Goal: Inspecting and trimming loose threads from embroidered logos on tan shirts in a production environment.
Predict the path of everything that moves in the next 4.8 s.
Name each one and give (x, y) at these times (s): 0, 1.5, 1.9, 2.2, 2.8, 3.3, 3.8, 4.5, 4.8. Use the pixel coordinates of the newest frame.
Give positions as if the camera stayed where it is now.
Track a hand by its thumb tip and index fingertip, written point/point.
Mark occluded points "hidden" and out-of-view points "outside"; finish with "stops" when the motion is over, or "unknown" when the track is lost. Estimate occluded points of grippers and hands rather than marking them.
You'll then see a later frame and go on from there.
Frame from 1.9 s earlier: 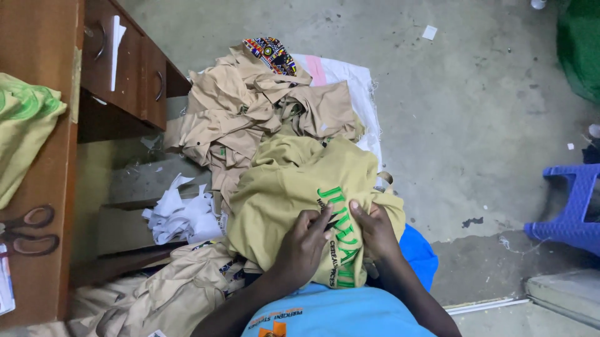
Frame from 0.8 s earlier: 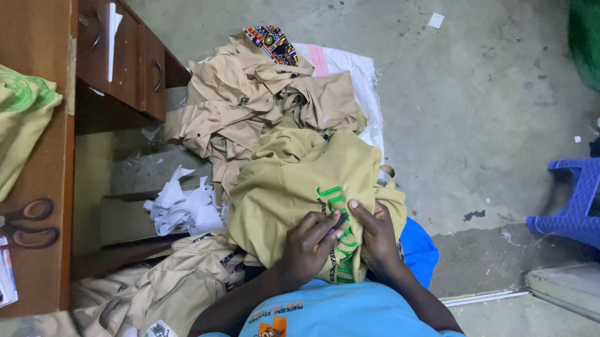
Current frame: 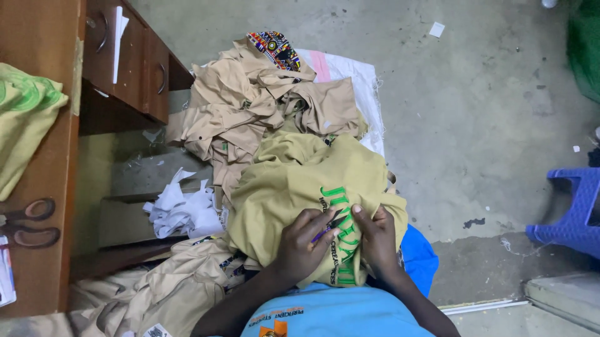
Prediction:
olive polo shirt with green embroidery: (317, 198) (318, 200) (319, 200) (320, 200) (317, 201) (317, 199) (316, 200) (314, 202) (295, 200)
purple thread snips: (328, 229) (334, 207) (331, 207) (331, 205) (330, 207) (329, 204) (316, 199) hidden hidden
left hand: (335, 229)/(334, 209) (328, 214)/(336, 199) (326, 213)/(333, 198) (326, 213)/(333, 199) (328, 213)/(334, 203) (326, 209)/(331, 202) (321, 202)/(326, 189) (294, 190)/(300, 173) (358, 262)/(350, 223)
right hand: (352, 207)/(345, 194) (343, 206)/(338, 198) (344, 207)/(340, 198) (344, 207)/(339, 198) (343, 209)/(339, 200) (340, 209)/(335, 199) (346, 211)/(341, 199) (352, 179)/(346, 167) (356, 163)/(357, 147)

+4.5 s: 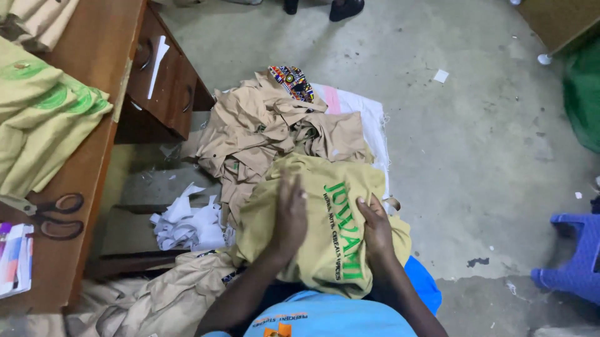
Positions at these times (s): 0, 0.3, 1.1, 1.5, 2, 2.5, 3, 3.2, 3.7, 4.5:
olive polo shirt with green embroidery: (323, 220) (306, 218) (275, 189) (306, 203) (321, 204) (328, 228) (316, 221) (319, 218) (321, 221) (323, 216)
purple thread snips: hidden hidden (139, 197) (231, 207) (294, 213) (314, 232) (334, 252) (327, 255) (330, 251) (343, 245)
left hand: (307, 206)/(313, 192) (364, 280)/(356, 242) (167, 175)/(165, 176) (253, 112)/(252, 106) (311, 212)/(304, 212) (286, 208)/(289, 216) (327, 250)/(344, 239) (333, 258)/(338, 240) (349, 245)/(349, 243) (340, 257)/(343, 233)
right hand: (360, 200)/(354, 190) (363, 186)/(365, 173) (377, 177)/(369, 164) (387, 200)/(375, 204) (397, 193)/(407, 190) (387, 250)/(368, 246) (362, 212)/(359, 204) (355, 242)/(356, 216) (362, 234)/(349, 229) (357, 235)/(350, 222)

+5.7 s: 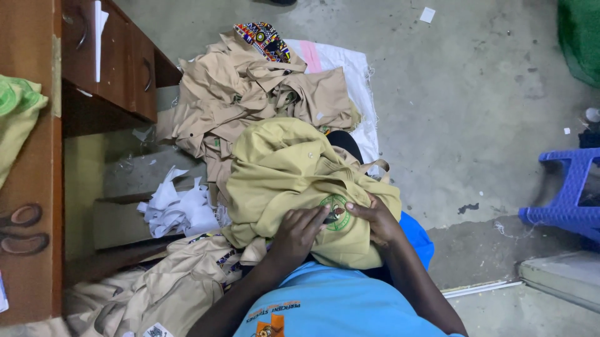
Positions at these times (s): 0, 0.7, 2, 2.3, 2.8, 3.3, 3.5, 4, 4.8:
purple thread snips: (328, 218) (319, 218) (319, 217) stops
left hand: (325, 226)/(331, 206) (323, 225)/(332, 211) (324, 221)/(331, 212) (319, 221)/(324, 204) stops

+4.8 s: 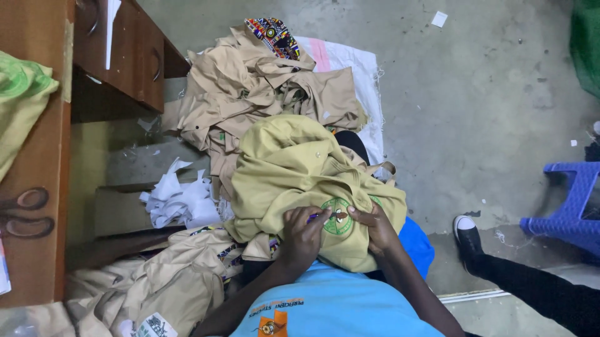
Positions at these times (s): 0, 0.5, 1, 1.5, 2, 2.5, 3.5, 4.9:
olive polo shirt with green embroidery: (312, 190) (310, 193) (306, 192) (303, 200) (314, 214) (303, 217) (294, 211) (274, 205)
purple thread snips: (319, 216) (328, 275) (339, 258) (308, 240) (275, 221) (292, 221) (288, 210) (274, 199)
left hand: (323, 220)/(332, 208) (337, 284)/(353, 276) (348, 260)/(362, 257) (272, 201)/(279, 188) (286, 222)/(298, 218) (295, 219)/(304, 210) (292, 206)/(298, 203) (279, 198)/(281, 191)
right hand: (344, 207)/(342, 195) (358, 193)/(341, 187) (358, 190)/(344, 185) (375, 241)/(369, 232) (395, 219)/(397, 224) (381, 207)/(381, 199) (329, 193)/(332, 198) (295, 210)/(309, 203)

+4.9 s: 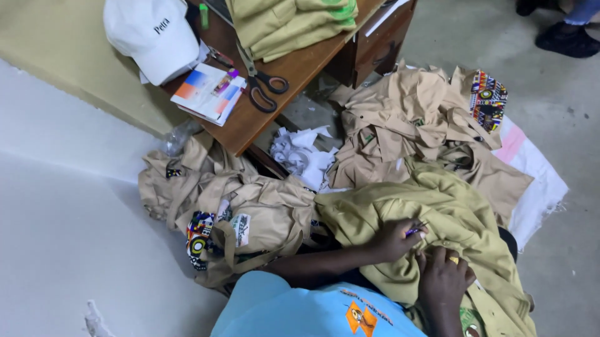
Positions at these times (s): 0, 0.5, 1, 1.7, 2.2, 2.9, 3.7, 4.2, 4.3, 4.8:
olive polo shirt with green embroidery: (431, 239) (426, 239) (435, 243) (434, 244) (438, 214) (442, 210) (453, 280) stops
purple thread snips: (414, 230) (409, 231) (412, 204) (415, 174) (435, 157) (458, 136) (424, 154) (376, 179) (397, 197) (386, 191)
tan apron with colorful patterned panel: (487, 178) (487, 178) (487, 178) (487, 178) (487, 178) (501, 157) (459, 181) (491, 216) (491, 224) (467, 240)
left hand: (422, 234)/(426, 231) (421, 232)/(421, 234) (437, 185)/(448, 183) (421, 176)/(419, 181) (428, 153)/(429, 156) (470, 132)/(469, 130) (455, 237)/(459, 219) (392, 178)/(404, 157) (414, 195)/(423, 166) (413, 183)/(414, 176)
right hand: (420, 254)/(436, 261) (416, 263)/(433, 255) (447, 200)/(449, 203) (447, 203)/(444, 207) (447, 204)/(448, 213) (441, 195)/(443, 204) (501, 227)/(510, 210) (561, 239)/(525, 236) (515, 258)/(499, 252) (437, 314)/(436, 299)

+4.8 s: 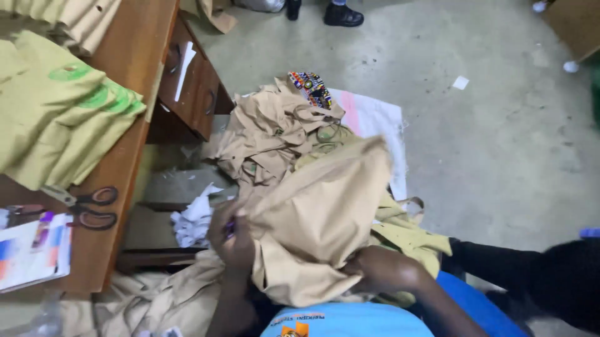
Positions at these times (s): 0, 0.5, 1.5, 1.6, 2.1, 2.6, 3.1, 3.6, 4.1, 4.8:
purple thread snips: (230, 227) (229, 208) (214, 172) (234, 175) (314, 193) (282, 210) (294, 236) (300, 231) (306, 226) (334, 235)
tan apron with colorful patterned panel: (314, 220) (325, 207) (333, 209) (344, 210) (362, 187) (328, 200) (334, 214) (336, 224) (328, 227) (328, 221)
left hand: (246, 206)/(245, 199) (251, 213)/(252, 218) (240, 165)/(249, 156) (254, 150)/(261, 134) (323, 188)/(315, 173) (301, 202)/(301, 196) (308, 228)/(310, 218) (311, 240)/(318, 231) (314, 215)/(316, 204) (336, 244)/(332, 220)
right hand: (348, 287)/(343, 274) (422, 181)/(411, 183) (432, 207)/(420, 202) (431, 202)/(419, 198) (410, 190)/(402, 185) (409, 219)/(401, 211) (363, 227)/(344, 233) (404, 234)/(380, 231) (365, 233)/(351, 229) (377, 237)/(366, 233)

